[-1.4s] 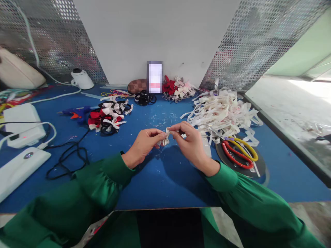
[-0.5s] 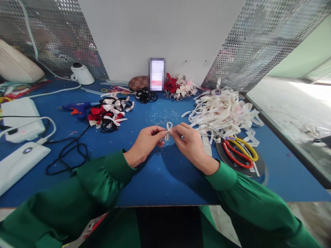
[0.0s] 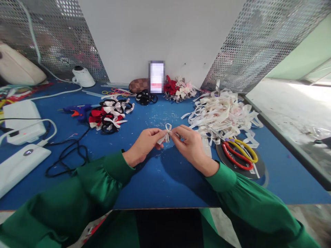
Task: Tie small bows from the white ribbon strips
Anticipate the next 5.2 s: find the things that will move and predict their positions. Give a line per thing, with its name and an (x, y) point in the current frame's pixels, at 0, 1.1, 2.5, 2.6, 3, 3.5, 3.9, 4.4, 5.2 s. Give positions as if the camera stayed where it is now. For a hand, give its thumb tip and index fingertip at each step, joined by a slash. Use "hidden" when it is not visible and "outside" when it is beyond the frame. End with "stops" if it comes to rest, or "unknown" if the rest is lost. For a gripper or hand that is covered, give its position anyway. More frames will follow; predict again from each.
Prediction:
left hand: (170, 131)/(167, 140) (172, 132)/(164, 142) (167, 131)/(162, 142) (165, 126)/(159, 140) (167, 128)/(168, 134) (171, 133)/(167, 134) (170, 131)/(165, 136) (171, 130)/(162, 142) (170, 132)/(167, 139)
right hand: (171, 133)/(171, 140) (170, 134)/(175, 143) (172, 134)/(181, 146) (173, 132)/(180, 143) (174, 131)/(174, 140) (162, 139)/(167, 135) (167, 137)/(170, 143) (169, 139)/(171, 144) (167, 142)/(166, 146)

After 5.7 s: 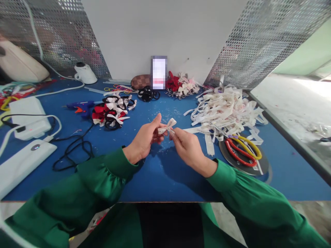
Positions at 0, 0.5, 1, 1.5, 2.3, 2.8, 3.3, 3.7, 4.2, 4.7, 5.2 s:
small white ribbon bow: (168, 127) (169, 127) (171, 130) (171, 129) (174, 137) (172, 130) stops
left hand: (163, 116)/(168, 130) (169, 127)/(166, 135) (174, 127)/(165, 138) (171, 126)/(167, 134) (173, 127)/(168, 139) (172, 125)/(168, 131) stops
right hand: (171, 133)/(171, 142) (170, 135)/(172, 143) (170, 138)/(170, 143) (172, 129)/(175, 126) (175, 133)/(176, 136) (175, 127)/(176, 128) (174, 129)/(174, 130) stops

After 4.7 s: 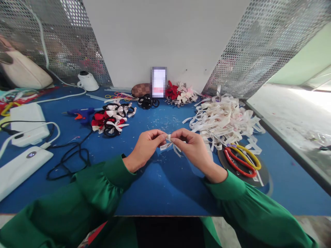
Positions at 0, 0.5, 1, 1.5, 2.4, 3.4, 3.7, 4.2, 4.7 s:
right hand: (172, 138)/(172, 139) (173, 138)/(173, 139) (170, 139)/(172, 140) (169, 139)/(173, 142) (176, 132)/(179, 136) (167, 138)/(170, 141) (166, 140)/(169, 142) (166, 142)/(169, 143) (168, 139)/(171, 137)

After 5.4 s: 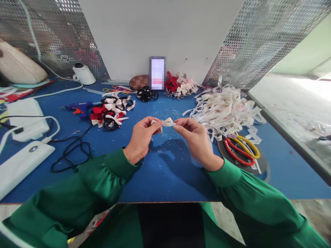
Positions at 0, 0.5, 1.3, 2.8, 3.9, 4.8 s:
small white ribbon bow: (165, 123) (166, 126) (170, 129) (169, 133) (169, 133) (164, 135)
left hand: (165, 122)/(161, 125) (168, 126)/(163, 129) (170, 128)/(168, 130) (171, 129)/(171, 131) (173, 133)/(168, 134) (167, 126)/(162, 129)
right hand: (174, 126)/(176, 125) (174, 126)/(174, 127) (173, 128)/(173, 130) (175, 129)/(174, 131) (171, 129)/(172, 133) (166, 133)/(170, 138)

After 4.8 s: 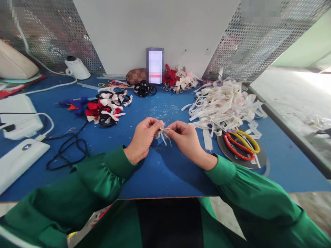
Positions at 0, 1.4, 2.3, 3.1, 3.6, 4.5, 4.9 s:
small white ribbon bow: (162, 132) (169, 131) (170, 136) (166, 125) (165, 124) (170, 133) (172, 131)
left hand: (165, 121)/(160, 125) (172, 128)/(166, 121) (176, 136)/(168, 139) (170, 124)/(166, 129) (167, 121)/(164, 127) (176, 136)/(171, 138) (172, 130)/(169, 136)
right hand: (164, 129)/(168, 134) (170, 123)/(171, 128) (169, 125)/(173, 130) (168, 125)/(170, 129) (167, 124)/(168, 128) (165, 128)/(167, 131) (172, 122)/(175, 127)

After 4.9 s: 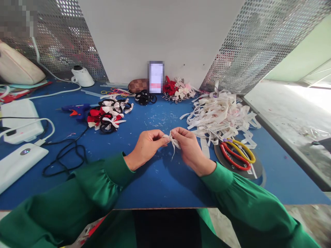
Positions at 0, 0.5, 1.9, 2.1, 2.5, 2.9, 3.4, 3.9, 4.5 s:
small white ribbon bow: (171, 139) (171, 137) (166, 132) (166, 133) (165, 134) (165, 136) (167, 136) (166, 136) (162, 131)
left hand: (171, 138)/(168, 143) (172, 136)/(166, 141) (165, 128)/(162, 136) (168, 133)/(164, 138) (166, 132)/(164, 139) (167, 134)/(163, 134) (168, 133)/(160, 136) (166, 130)/(160, 134) (167, 131)/(163, 133)
right hand: (171, 130)/(174, 135) (173, 127)/(174, 133) (168, 132)/(168, 132) (166, 134)/(168, 133) (168, 131)/(169, 135) (162, 136)/(164, 137) (165, 133)/(166, 139) (168, 131)/(167, 138) (166, 133)/(166, 143)

